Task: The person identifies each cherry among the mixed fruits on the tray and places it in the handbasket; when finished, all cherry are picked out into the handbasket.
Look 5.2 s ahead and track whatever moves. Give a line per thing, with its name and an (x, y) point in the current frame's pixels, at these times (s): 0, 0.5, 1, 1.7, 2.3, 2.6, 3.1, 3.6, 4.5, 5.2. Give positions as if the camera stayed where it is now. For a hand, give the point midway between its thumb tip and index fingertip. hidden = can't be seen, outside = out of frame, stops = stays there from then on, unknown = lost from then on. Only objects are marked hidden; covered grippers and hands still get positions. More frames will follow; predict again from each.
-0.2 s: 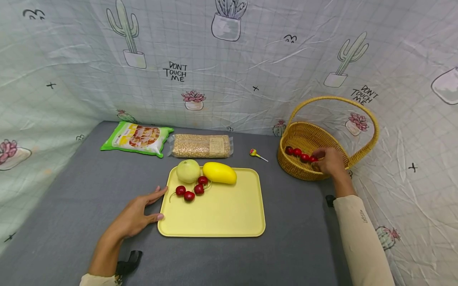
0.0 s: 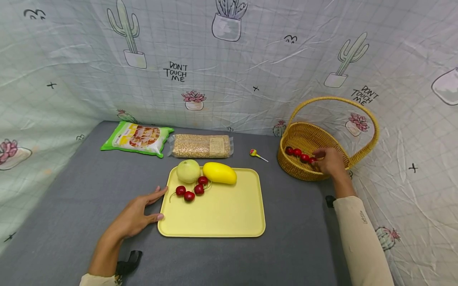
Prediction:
dark red cherry: (189, 196) (189, 196) (189, 196) (189, 196) (189, 196) (189, 196) (189, 196) (189, 196) (191, 200) (197, 190)
right hand: (312, 158) (314, 152) (307, 149) (263, 160) (232, 179) (217, 188) (197, 197) (189, 199) (186, 205) (193, 193)

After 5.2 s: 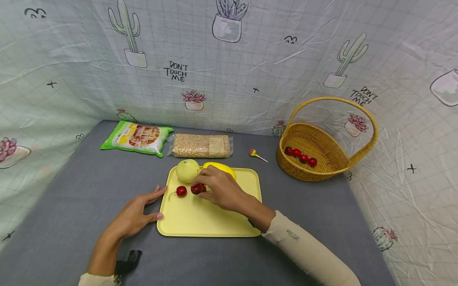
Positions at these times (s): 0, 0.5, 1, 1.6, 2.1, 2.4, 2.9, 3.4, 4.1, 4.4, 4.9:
dark red cherry: (196, 189) (210, 174) (230, 157) (256, 143) (280, 138) (293, 139) (310, 144) (318, 151) (322, 159) (319, 160) (317, 161)
right hand: (193, 193) (208, 176) (227, 160) (254, 145) (279, 140) (291, 140) (309, 143) (317, 152) (321, 161) (318, 162) (316, 162)

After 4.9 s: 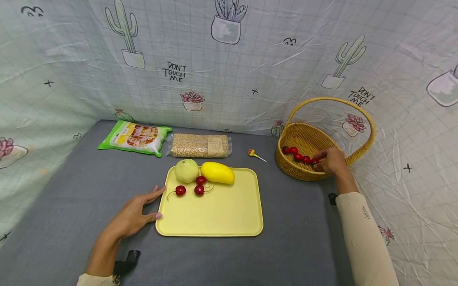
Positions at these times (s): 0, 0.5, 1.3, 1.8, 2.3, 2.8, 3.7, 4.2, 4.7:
right hand: (313, 162) (311, 157) (281, 154) (257, 163) (232, 176) (209, 188) (181, 194) (176, 194) (178, 200)

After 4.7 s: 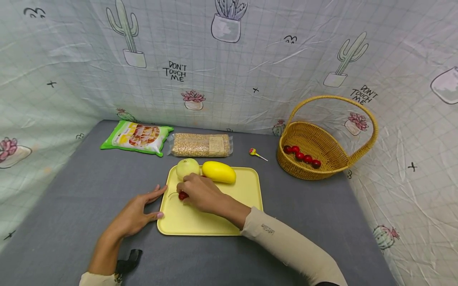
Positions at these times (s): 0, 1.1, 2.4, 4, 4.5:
red cherry: (183, 195) (200, 177) (251, 149) (302, 139) (306, 143)
right hand: (179, 200) (196, 180) (249, 151) (300, 137) (305, 142)

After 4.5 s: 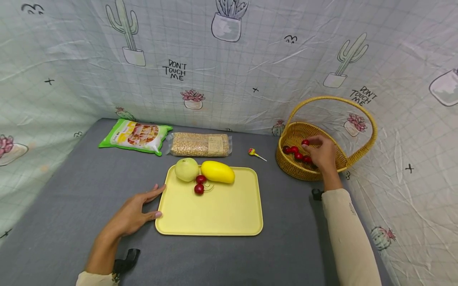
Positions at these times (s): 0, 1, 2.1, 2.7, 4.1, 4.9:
right hand: (305, 143) (305, 150) (300, 136) (263, 147) (199, 193) (197, 196)

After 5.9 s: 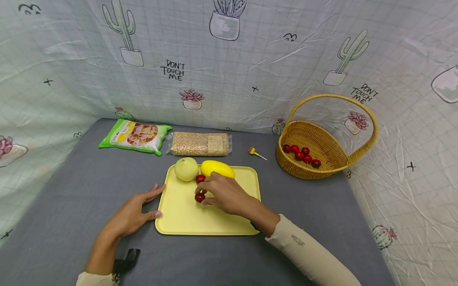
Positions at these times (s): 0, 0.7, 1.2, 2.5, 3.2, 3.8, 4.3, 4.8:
dark red cherry: (200, 197) (209, 174) (228, 156) (288, 131) (303, 133) (299, 134) (297, 138) (294, 142)
right hand: (197, 201) (207, 177) (226, 159) (287, 132) (303, 132) (299, 132) (297, 137) (295, 140)

